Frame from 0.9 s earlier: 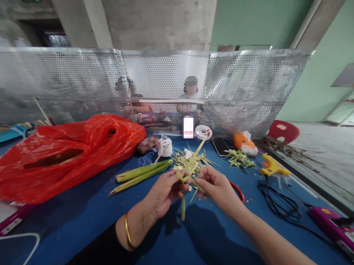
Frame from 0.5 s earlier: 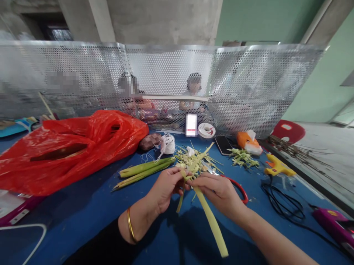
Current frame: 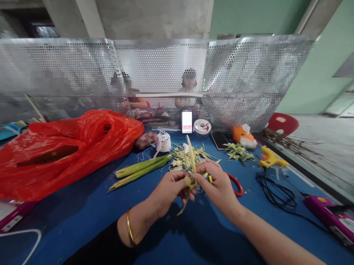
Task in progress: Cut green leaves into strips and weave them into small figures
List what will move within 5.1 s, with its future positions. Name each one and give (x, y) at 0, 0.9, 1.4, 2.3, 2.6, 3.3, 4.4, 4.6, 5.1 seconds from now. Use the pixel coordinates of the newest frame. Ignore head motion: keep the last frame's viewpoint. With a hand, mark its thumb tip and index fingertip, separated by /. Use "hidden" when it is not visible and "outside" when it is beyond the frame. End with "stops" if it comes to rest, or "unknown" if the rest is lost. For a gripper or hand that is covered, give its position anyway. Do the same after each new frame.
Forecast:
left hand: (199, 177)/(196, 186) (194, 178)/(193, 185) (191, 183)/(195, 180) (194, 188)/(196, 188) (193, 187)/(197, 186) (192, 193)/(191, 191) (198, 189)/(195, 190) (200, 193)/(198, 192) (201, 191)/(201, 188)
right hand: (194, 173)/(197, 178) (192, 176)/(194, 173) (192, 174)/(189, 175) (213, 160)/(203, 160) (202, 171)/(198, 176) (197, 180)/(199, 187) (197, 174)/(199, 178) (194, 178)/(195, 184) (187, 186)/(188, 178)

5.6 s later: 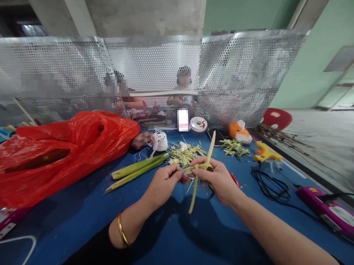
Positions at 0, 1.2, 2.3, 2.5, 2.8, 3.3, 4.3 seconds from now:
woven green leaf strip figure: (198, 169) (188, 151) (182, 150) (181, 152) (180, 156) (183, 161) (175, 148)
left hand: (186, 171)/(187, 179) (186, 150)/(184, 156) (184, 152)/(182, 149) (184, 150)/(183, 148) (186, 159)/(185, 159) (189, 161)/(189, 166) unknown
right hand: (192, 169)/(192, 165) (182, 149)/(185, 151) (189, 152)/(186, 156) (187, 154)/(183, 160) (188, 157)/(185, 159) (185, 152)/(187, 157) (185, 154)/(187, 161)

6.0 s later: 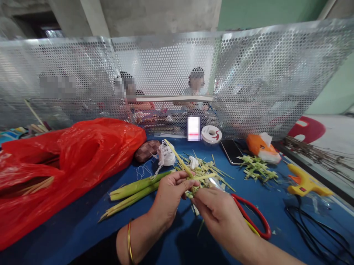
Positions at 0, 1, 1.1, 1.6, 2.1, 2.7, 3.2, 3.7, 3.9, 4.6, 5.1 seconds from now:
woven green leaf strip figure: (193, 180) (195, 187) (195, 187) (194, 184) (195, 181) (198, 187) (204, 211) (208, 220) (204, 203) (209, 212) (193, 177)
left hand: (197, 179)/(196, 175) (202, 193)/(198, 195) (202, 192)/(198, 195) (198, 187)/(198, 182) (199, 183)/(201, 181) (205, 189)/(201, 194) (217, 207)/(218, 220) (224, 226)/(217, 246) (216, 201)/(217, 214) (222, 213)/(220, 231) (199, 180)/(201, 170)
right hand: (196, 198)/(201, 214) (208, 185)/(211, 197) (209, 184)/(211, 196) (210, 176)/(205, 175) (195, 188)/(199, 201) (203, 186)/(208, 197) (197, 191)/(204, 197) (198, 189)/(205, 195) (206, 178)/(204, 179) (197, 188)/(204, 197) (196, 196)/(195, 201)

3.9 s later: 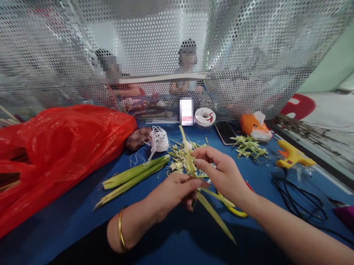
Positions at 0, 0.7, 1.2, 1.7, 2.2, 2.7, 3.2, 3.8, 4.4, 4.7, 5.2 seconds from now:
woven green leaf strip figure: (195, 184) (200, 192) (183, 160) (185, 166) (183, 168) (184, 166) (186, 167) (189, 169) (188, 172) (187, 173) (185, 175)
left hand: (207, 181)/(208, 192) (212, 191)/(210, 207) (188, 163)/(191, 153) (192, 168)/(191, 157) (191, 168)/(186, 156) (192, 166)/(188, 156) (192, 170)/(192, 150) (193, 171)/(193, 172) (193, 171)/(191, 179) (194, 172)/(191, 179) (191, 176)/(189, 184)
right hand: (197, 160)/(195, 161) (188, 171)/(194, 179) (186, 179)/(186, 183) (182, 181)/(189, 193) (180, 188)/(187, 202) (179, 186)/(182, 197) (200, 163)/(194, 157) (198, 166)/(195, 175) (198, 171)/(195, 177) (198, 169)/(196, 176) (201, 170)/(199, 176)

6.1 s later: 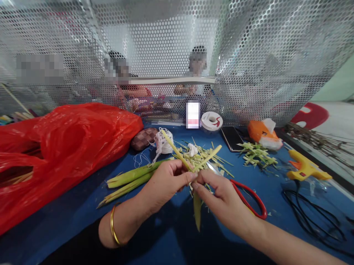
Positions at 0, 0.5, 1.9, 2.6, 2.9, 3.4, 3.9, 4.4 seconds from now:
woven green leaf strip figure: (194, 173) (196, 180) (204, 185) (197, 172) (196, 173) (198, 177) (199, 177) (189, 169)
left hand: (201, 174)/(197, 174) (205, 184)/(200, 188) (210, 186)/(212, 200) (201, 172)/(199, 178) (200, 171)/(199, 176) (203, 180)/(203, 188) (205, 176)/(203, 184) (194, 170)/(197, 169)
right hand: (194, 182)/(200, 195) (200, 184)/(204, 191) (210, 163)/(208, 165) (196, 183)/(203, 198) (196, 179)/(202, 194) (203, 164)/(207, 175) (208, 158)/(207, 169) (193, 183)/(194, 191)

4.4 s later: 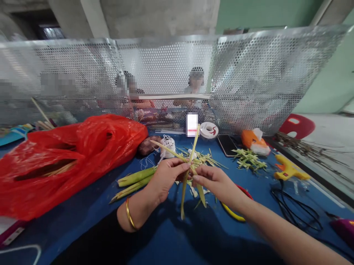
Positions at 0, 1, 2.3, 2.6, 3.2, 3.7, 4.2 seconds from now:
woven green leaf strip figure: (190, 165) (177, 181) (184, 175) (181, 175) (197, 182) (207, 193) (219, 184)
left hand: (193, 165)/(196, 165) (183, 180)/(181, 178) (181, 174)/(187, 172) (184, 173)/(188, 175) (201, 188)/(203, 179) (211, 202)/(208, 180) (187, 183)/(190, 174)
right hand: (193, 175)/(193, 183) (203, 197)/(210, 209) (213, 181)/(214, 184) (216, 192)/(218, 193) (210, 186)/(206, 182) (210, 189)/(206, 197) (219, 185)/(222, 192)

